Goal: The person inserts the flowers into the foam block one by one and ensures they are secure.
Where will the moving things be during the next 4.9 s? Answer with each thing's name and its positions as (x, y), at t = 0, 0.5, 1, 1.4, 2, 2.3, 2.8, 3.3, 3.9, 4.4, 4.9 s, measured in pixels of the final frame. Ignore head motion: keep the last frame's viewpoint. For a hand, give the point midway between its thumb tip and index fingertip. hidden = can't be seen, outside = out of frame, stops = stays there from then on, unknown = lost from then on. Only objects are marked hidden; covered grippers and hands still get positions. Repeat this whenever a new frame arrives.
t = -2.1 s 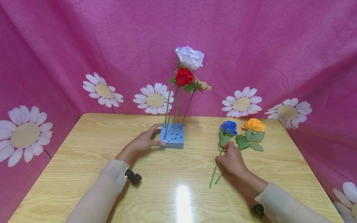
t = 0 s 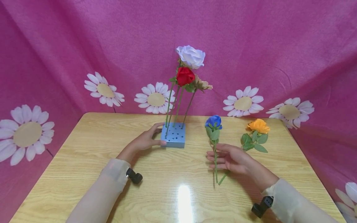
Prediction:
blue artificial rose: (214, 126) (212, 124) (215, 109) (229, 99) (221, 87) (213, 85) (204, 84) (198, 84) (193, 89) (190, 91) (187, 93)
right hand: (215, 144) (214, 147) (209, 144) (206, 138) (195, 127) (189, 124) (184, 121) (182, 120) (179, 124) (178, 126) (178, 127)

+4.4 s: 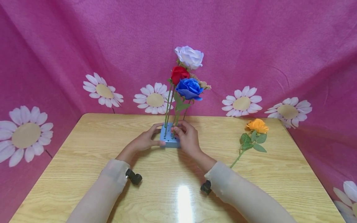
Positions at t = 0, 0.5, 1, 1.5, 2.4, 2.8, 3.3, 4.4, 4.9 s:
orange artificial rose: (257, 128) (257, 128) (257, 128) (257, 128) (257, 128) (257, 128) (258, 129) (248, 123) (246, 123)
right hand: (177, 126) (177, 128) (187, 125) (204, 131) (238, 146) (243, 153) stops

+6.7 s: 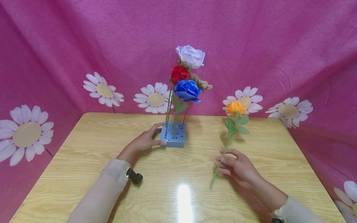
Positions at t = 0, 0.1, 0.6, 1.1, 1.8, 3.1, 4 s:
orange artificial rose: (236, 111) (236, 106) (230, 82) (221, 69) (216, 63) (205, 71) (201, 76)
right hand: (221, 153) (220, 151) (211, 140) (201, 130) (192, 121) (188, 124) (185, 128)

